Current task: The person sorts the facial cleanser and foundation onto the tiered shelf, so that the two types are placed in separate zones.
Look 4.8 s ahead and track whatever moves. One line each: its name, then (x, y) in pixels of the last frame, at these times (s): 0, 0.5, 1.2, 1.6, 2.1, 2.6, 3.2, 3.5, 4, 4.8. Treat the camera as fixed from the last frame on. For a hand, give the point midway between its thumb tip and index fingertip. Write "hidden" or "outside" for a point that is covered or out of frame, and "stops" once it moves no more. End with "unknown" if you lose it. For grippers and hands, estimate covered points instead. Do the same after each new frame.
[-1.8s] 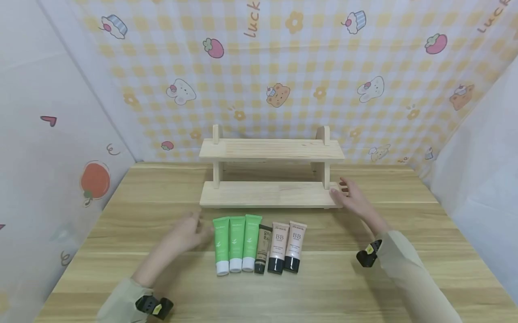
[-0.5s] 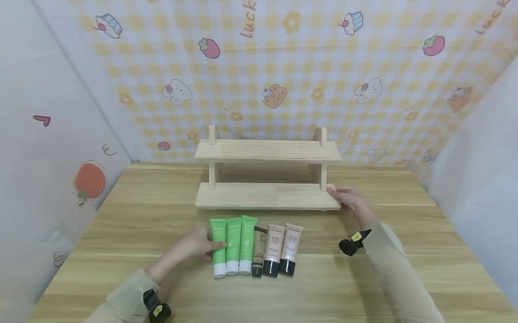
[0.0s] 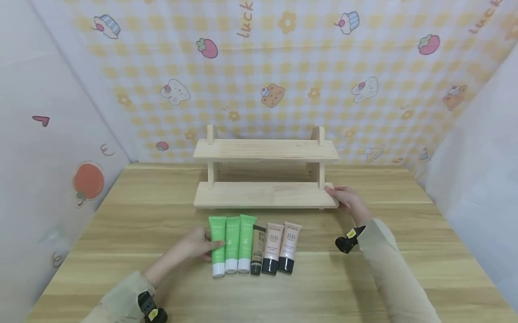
green cleanser tube with white cap: (218, 245) (218, 245) (216, 241) (216, 239) (218, 235) (219, 233) (224, 231) (228, 229) (233, 227) (246, 225)
left hand: (216, 248) (215, 247) (213, 243) (215, 239) (214, 234) (216, 232) (221, 228) (226, 227) (230, 226) (242, 222)

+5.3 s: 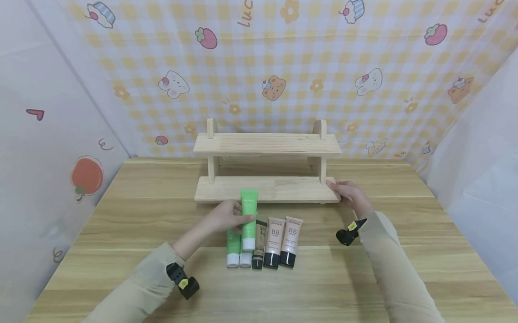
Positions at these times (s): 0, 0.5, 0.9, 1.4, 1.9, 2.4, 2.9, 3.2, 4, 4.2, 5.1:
green cleanser tube with white cap: (249, 219) (254, 217) (257, 214) (260, 209) (262, 203) (264, 199) (268, 196) (272, 193) (285, 186) (286, 185) (290, 175)
left hand: (246, 216) (250, 214) (254, 213) (257, 209) (260, 203) (262, 198) (266, 195) (270, 192) (283, 185) (284, 184) (289, 176)

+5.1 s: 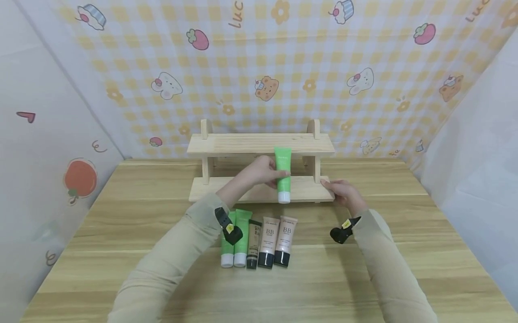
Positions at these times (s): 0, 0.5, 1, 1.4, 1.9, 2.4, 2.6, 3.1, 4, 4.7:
green cleanser tube with white cap: (283, 175) (285, 165) (286, 156) (287, 151) (290, 141) (294, 128) (295, 123) (299, 120) stops
left hand: (282, 175) (285, 166) (285, 158) (285, 151) (289, 142) (292, 124) (292, 120) (298, 117) (299, 125) (290, 142)

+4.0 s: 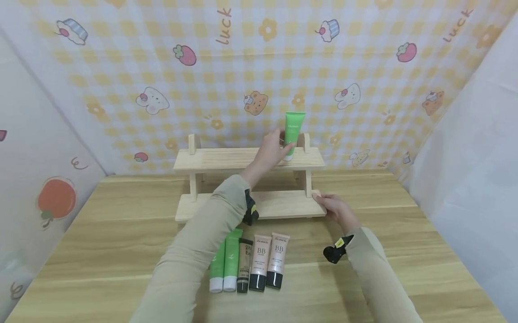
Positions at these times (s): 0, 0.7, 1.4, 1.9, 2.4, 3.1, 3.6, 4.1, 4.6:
left hand: (289, 139) (280, 156) (278, 179) (271, 194) (261, 208) (235, 227) (220, 237) (209, 250) (208, 255)

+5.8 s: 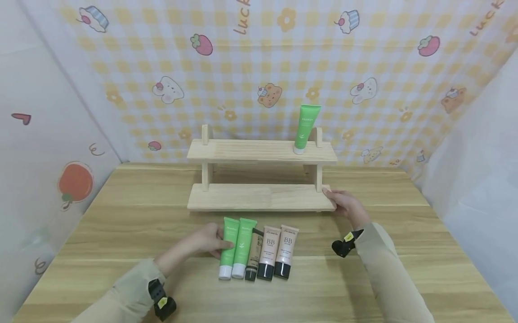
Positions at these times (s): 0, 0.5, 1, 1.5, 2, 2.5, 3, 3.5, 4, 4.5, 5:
green cleanser tube with white cap: (228, 248) (228, 246) (224, 241) (223, 234) (225, 224) (229, 212) (232, 202) (235, 192) (243, 185) (248, 176) (252, 168)
left hand: (227, 248) (226, 248) (220, 239) (219, 232) (221, 221) (225, 210) (227, 198) (230, 190) (239, 182) (245, 174) (248, 167)

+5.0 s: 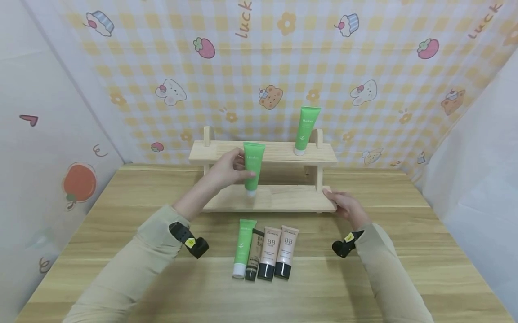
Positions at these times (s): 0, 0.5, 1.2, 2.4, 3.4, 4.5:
green cleanser tube with white cap: (253, 169) (255, 156) (264, 136) (265, 130) stops
left hand: (249, 167) (252, 153) (260, 131) (261, 127) (247, 146) (236, 207)

